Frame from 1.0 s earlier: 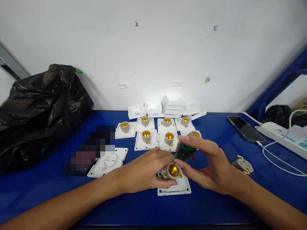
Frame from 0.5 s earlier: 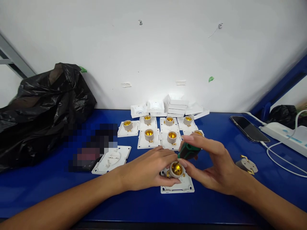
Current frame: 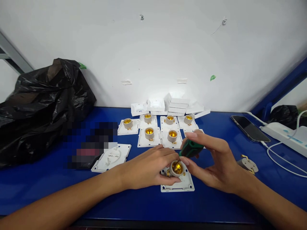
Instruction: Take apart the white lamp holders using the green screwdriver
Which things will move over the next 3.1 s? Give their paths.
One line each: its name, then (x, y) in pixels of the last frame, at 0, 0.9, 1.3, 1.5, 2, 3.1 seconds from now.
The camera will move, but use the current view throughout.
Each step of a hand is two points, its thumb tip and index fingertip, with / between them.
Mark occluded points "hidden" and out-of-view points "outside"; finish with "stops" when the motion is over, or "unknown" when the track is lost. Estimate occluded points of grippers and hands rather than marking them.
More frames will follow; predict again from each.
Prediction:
right hand: (185, 159)/(188, 133) (184, 161)/(188, 133) (183, 159)/(193, 130) (184, 160)/(185, 126) (185, 161)/(185, 120) (182, 166)/(185, 136)

